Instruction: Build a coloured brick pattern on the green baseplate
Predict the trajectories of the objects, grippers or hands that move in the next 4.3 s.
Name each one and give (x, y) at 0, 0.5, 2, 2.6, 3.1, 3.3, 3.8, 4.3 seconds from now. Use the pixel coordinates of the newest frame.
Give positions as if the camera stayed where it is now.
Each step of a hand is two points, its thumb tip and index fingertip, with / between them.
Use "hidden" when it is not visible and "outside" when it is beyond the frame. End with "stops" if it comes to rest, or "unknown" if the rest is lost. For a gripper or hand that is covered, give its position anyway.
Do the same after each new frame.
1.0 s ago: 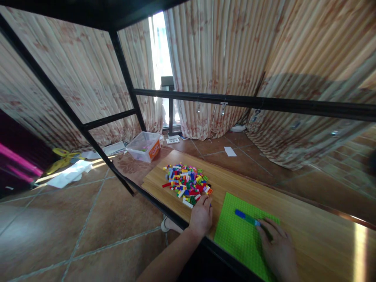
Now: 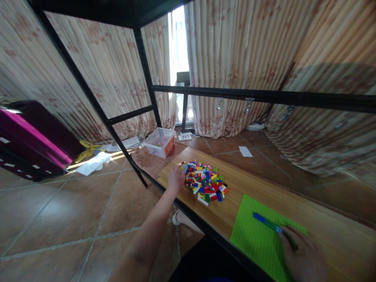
grey brick: hidden (187, 177) (255, 219) stops
left hand: (182, 172)/(182, 166) (189, 176)/(193, 173) (250, 223)/(255, 208) (254, 224)/(255, 203) (253, 224)/(254, 201) (251, 223)/(254, 200) (251, 215)/(251, 202) (251, 213)/(249, 202)
right hand: (279, 236)/(280, 229) (280, 232)/(278, 228) (281, 229)/(277, 224) (281, 229)/(277, 224) (281, 229)/(277, 224) (283, 229)/(280, 223) (264, 223)/(258, 223) (262, 219)/(257, 220)

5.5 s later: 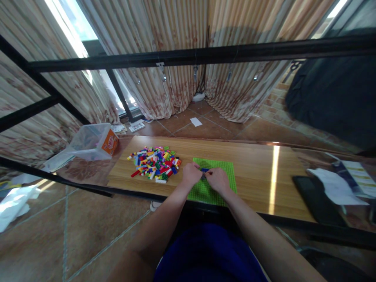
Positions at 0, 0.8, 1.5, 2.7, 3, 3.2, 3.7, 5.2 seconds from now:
grey brick: (204, 175) (203, 176) (204, 175) hidden hidden hidden hidden (198, 165)
left hand: (200, 174)/(199, 169) (199, 179)/(202, 181) unknown
right hand: (207, 174)/(205, 177) (206, 176)/(204, 180) (207, 177)/(205, 181) (219, 184)/(221, 178) (219, 184)/(221, 177) (219, 184)/(221, 177) (220, 183)/(222, 177) (214, 159)/(211, 158)

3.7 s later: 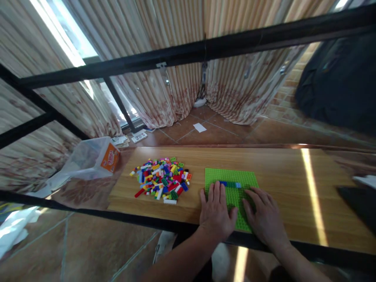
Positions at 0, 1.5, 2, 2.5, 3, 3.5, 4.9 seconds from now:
left hand: (235, 209)/(223, 186) (206, 175)/(209, 167) (208, 176)/(210, 169) (209, 175)/(212, 169) (210, 176)/(213, 172) (210, 175)/(214, 176) (180, 157)/(182, 156)
right hand: (243, 201)/(243, 192) (231, 169)/(227, 168) (216, 172)/(214, 174) (217, 173)/(214, 173) (217, 173)/(215, 173) (217, 174)/(214, 174) (184, 193)/(179, 190)

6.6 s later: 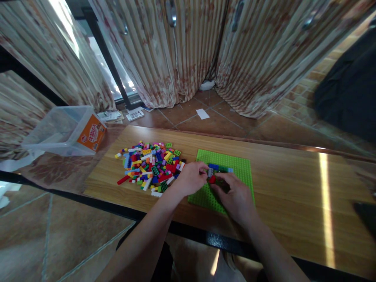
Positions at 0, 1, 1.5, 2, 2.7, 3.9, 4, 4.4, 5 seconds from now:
right hand: (213, 184)/(213, 178) (211, 183)/(210, 174) (215, 180)/(213, 174) (215, 176)/(212, 173) (216, 176)/(212, 172) (216, 177)/(214, 168) (216, 178)/(214, 169) (214, 180)/(212, 169) (213, 180)/(213, 166)

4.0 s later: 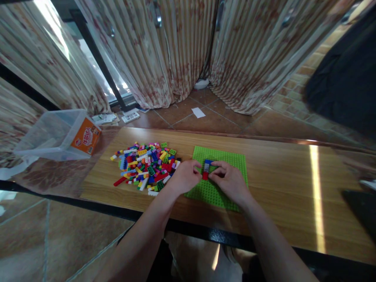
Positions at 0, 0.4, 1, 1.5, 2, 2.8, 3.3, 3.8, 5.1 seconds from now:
blue brick: (172, 173) (172, 173) (172, 173) (172, 173) (172, 173) (170, 181) (177, 175) (215, 168) (212, 179)
left hand: (199, 176)/(203, 169) (200, 177)/(204, 170) (199, 177)/(203, 171) (199, 168)/(202, 164) (205, 170)/(209, 164) (173, 149)/(176, 143) (180, 150)/(181, 145) (212, 168)/(215, 166) (204, 176)/(206, 171)
right hand: (211, 175)/(210, 166) (209, 176)/(208, 166) (209, 176)/(209, 163) (231, 165)/(232, 159) (219, 168)/(217, 162) (174, 186)/(174, 178) (184, 179)/(177, 175) (219, 165)/(213, 165) (214, 181)/(211, 177)

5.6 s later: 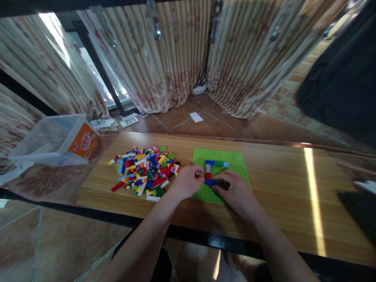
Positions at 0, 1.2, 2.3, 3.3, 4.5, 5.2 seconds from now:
left hand: (202, 179)/(206, 176) (204, 179)/(207, 184) (202, 180)/(205, 182) (203, 179)/(205, 185) (208, 176)/(198, 159) (195, 162)/(195, 156)
right hand: (213, 185)/(210, 181) (213, 183)/(211, 182) (213, 184)/(211, 183) (213, 186)/(211, 182) (220, 175)/(215, 175) (227, 170)/(223, 169)

